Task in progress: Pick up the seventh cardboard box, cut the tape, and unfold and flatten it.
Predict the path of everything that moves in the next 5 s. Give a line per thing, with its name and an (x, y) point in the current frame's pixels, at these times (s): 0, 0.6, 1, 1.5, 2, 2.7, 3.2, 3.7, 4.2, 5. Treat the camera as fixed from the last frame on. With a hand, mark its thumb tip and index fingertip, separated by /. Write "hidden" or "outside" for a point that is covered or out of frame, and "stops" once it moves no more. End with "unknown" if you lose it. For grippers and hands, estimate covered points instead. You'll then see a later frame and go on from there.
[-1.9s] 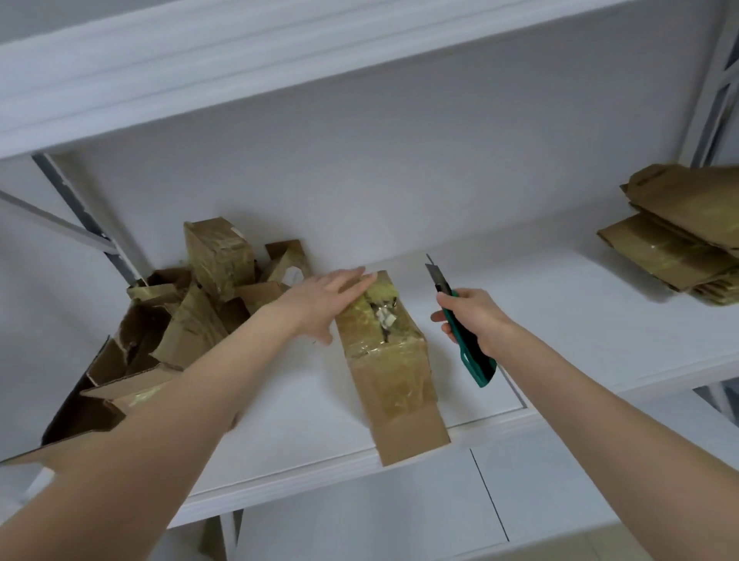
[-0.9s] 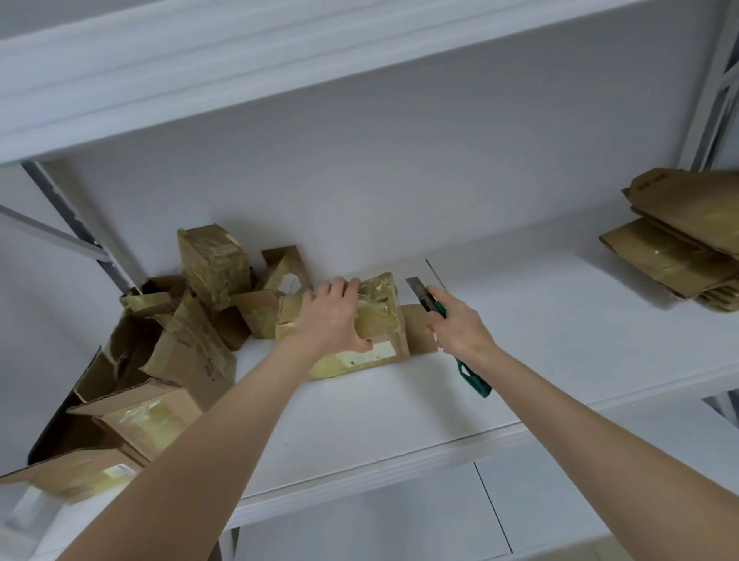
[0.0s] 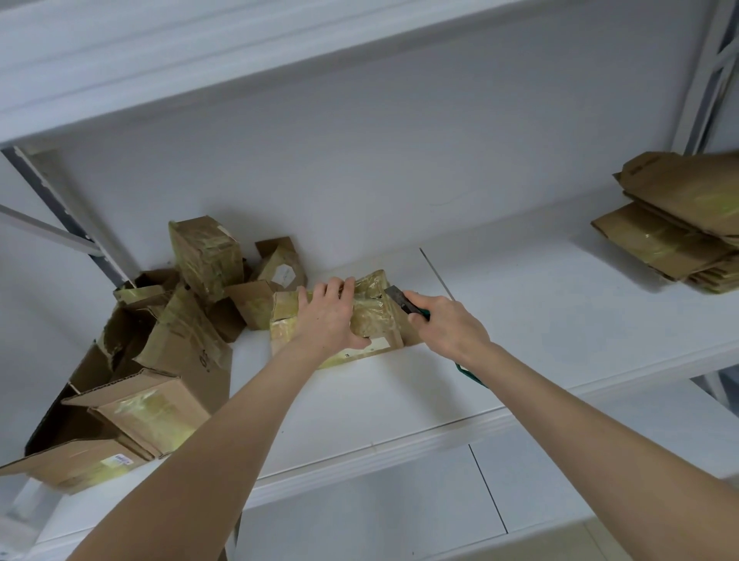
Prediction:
taped cardboard box with white label: (343, 320) (342, 321) (342, 320) (346, 319) (345, 321) (342, 333) (338, 328) (340, 302) (338, 290) (338, 291)
green utility knife: (436, 335) (443, 352) (446, 334) (527, 333) hidden hidden (478, 358) stops
left hand: (371, 340)/(350, 276) (369, 338)/(348, 273) (368, 339)/(349, 274) (370, 335)/(344, 266) (363, 333)/(329, 270) (315, 332)/(289, 336) (293, 314)/(285, 324) (285, 309)/(275, 297) (273, 295)/(277, 280) (290, 273)/(297, 273)
right hand: (414, 308)/(395, 288) (419, 324)/(397, 304) (422, 303)/(398, 288) (501, 328)/(474, 300) (346, 287)/(354, 257) (353, 291)/(353, 298) (361, 284)/(360, 291) (319, 308)/(329, 250) (365, 250)/(349, 242) (368, 256)/(369, 266)

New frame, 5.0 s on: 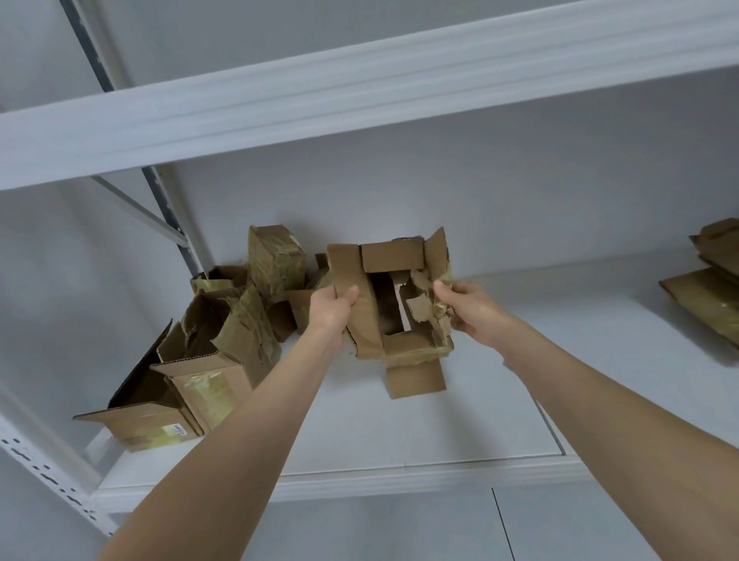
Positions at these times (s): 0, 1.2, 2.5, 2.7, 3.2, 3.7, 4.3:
taped cardboard box with white label: (395, 310) (375, 298) (383, 321) (399, 331) (403, 322) (395, 330) (389, 354)
left hand: (354, 287)/(359, 288) (339, 264)/(340, 266) (326, 276)/(308, 282) (350, 280)/(325, 275) (352, 296)/(327, 285) (368, 325)/(325, 294) (321, 359)/(341, 328)
right hand: (429, 282)/(427, 292) (447, 253)/(449, 249) (439, 326)/(430, 310) (444, 323)/(441, 292) (456, 290)/(459, 308) (447, 293)/(448, 319) (459, 309)/(444, 322)

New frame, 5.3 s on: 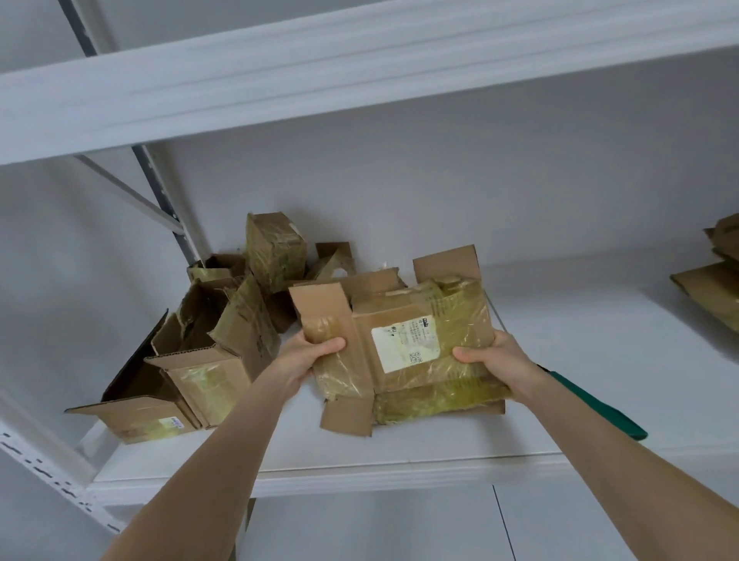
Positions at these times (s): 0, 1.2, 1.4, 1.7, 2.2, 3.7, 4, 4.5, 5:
taped cardboard box with white label: (398, 345) (402, 325) (410, 293) (395, 280) (399, 373) (400, 378) stops
left hand: (346, 345)/(335, 332) (347, 300)/(313, 294) (343, 314)/(335, 309) (337, 304)/(328, 300) (374, 356)/(364, 324) (389, 375)/(377, 350) (389, 384)/(377, 355) (385, 381)/(373, 353) (381, 364)/(375, 342)
right hand: (449, 354)/(452, 336) (454, 282)/(467, 277) (466, 254)/(479, 253) (446, 296)/(474, 276) (444, 371)/(453, 356) (396, 356)/(405, 333) (398, 359)/(406, 340) (393, 378)/(404, 352) (394, 378)/(404, 353)

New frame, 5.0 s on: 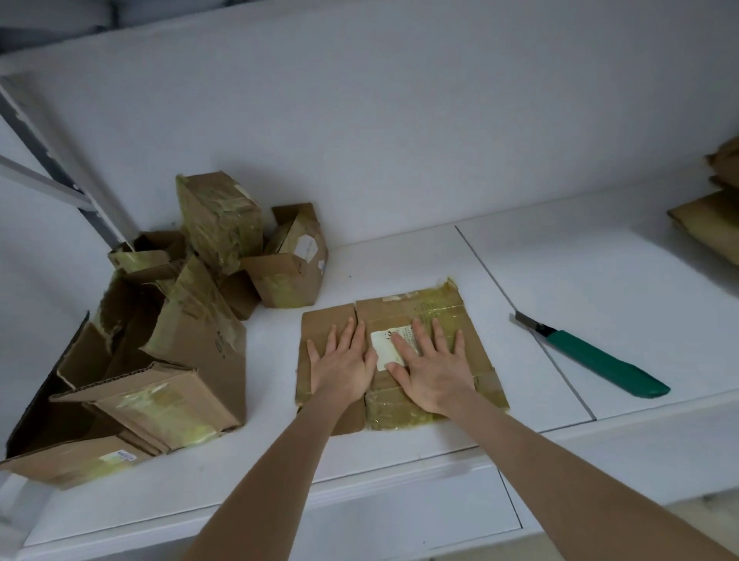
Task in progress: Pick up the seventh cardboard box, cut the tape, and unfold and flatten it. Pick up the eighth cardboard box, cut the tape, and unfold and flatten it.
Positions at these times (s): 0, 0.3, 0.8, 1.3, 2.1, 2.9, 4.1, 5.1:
taped cardboard box with white label: (396, 359) (388, 355) (399, 309) (531, 237) (707, 167) outside outside outside
left hand: (370, 345)/(359, 319) (352, 349)/(322, 328) (342, 312)/(290, 296) (484, 221)/(449, 204) (692, 174)/(681, 204) outside (573, 326)/(534, 280) (247, 233)/(205, 217)
right hand: (389, 360)/(395, 329) (405, 359)/(422, 327) (431, 331)/(472, 288) (642, 242)/(676, 244) outside outside (625, 282)/(605, 243) (260, 228)/(288, 203)

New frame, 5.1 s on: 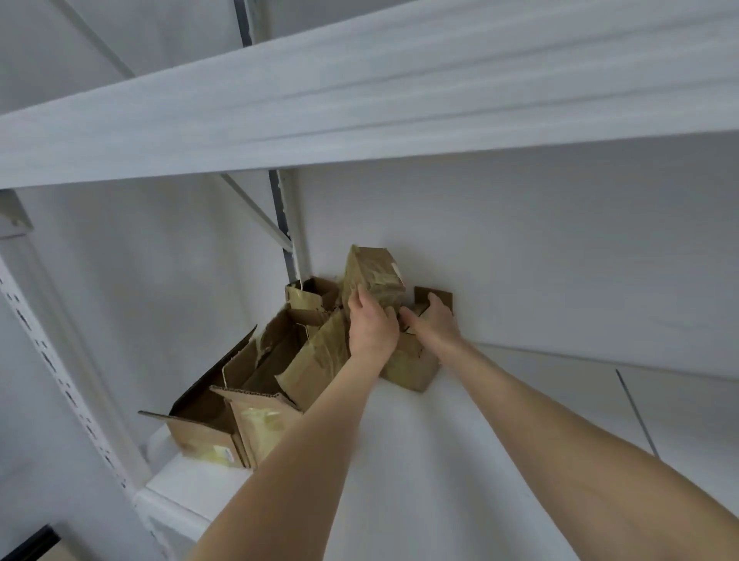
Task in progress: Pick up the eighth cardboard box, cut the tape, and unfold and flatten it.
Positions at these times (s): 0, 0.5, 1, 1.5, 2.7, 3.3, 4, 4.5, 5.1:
green utility knife: hidden hidden hidden hidden outside (577, 497) (548, 472) (570, 468) (655, 503)
small tape-wrapped cardboard box: (375, 283) (385, 260) (478, 345) (532, 506) (547, 453) (483, 441) (480, 442) stops
left hand: (386, 307)/(360, 284) (378, 262)/(377, 252) (452, 314)/(439, 265) (539, 544)/(520, 412) (555, 497)/(528, 400) (459, 480)/(447, 389) (454, 485)/(444, 391) (454, 485)/(448, 389) (448, 479)/(443, 396)
right hand: (398, 306)/(431, 290) (397, 261)/(404, 267) (490, 327)/(527, 318) (520, 493)/(547, 393) (724, 492)/(706, 501) (526, 455)/(484, 422) (507, 443)/(442, 416) (542, 452)/(499, 438) (636, 493)/(549, 441)

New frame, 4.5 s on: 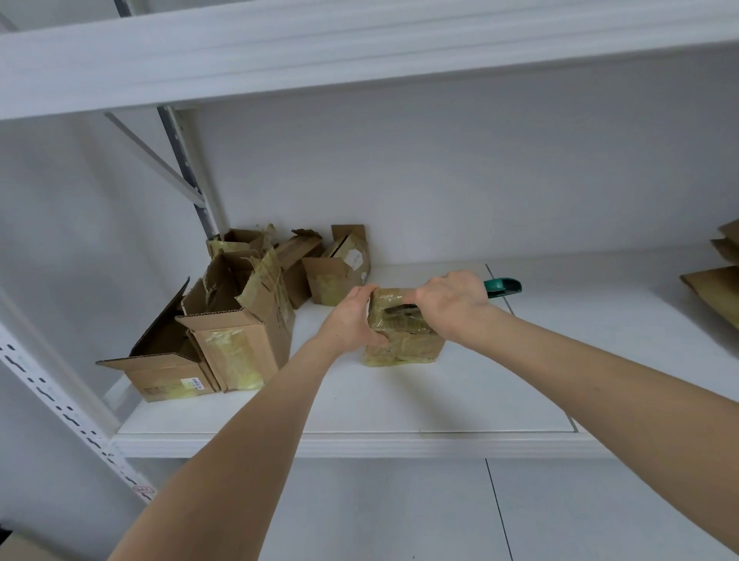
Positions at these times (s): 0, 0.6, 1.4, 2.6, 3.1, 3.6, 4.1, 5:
green utility knife: (456, 297) (498, 302) (461, 347) (486, 350) (487, 350) (496, 363) (488, 355) (456, 327)
left hand: (390, 344)/(376, 285) (385, 342)/(373, 291) (399, 332)/(378, 274) (405, 339)/(400, 287) (406, 333)/(399, 284) (407, 328)/(400, 284) (410, 334)/(391, 281) (379, 328)/(428, 275)
right hand: (441, 296)/(415, 300) (491, 303)/(445, 294) (453, 332)/(439, 321) (477, 322)/(459, 299) (472, 322)/(453, 301) (479, 335)/(454, 318) (464, 328)/(469, 330) (426, 318)/(443, 304)

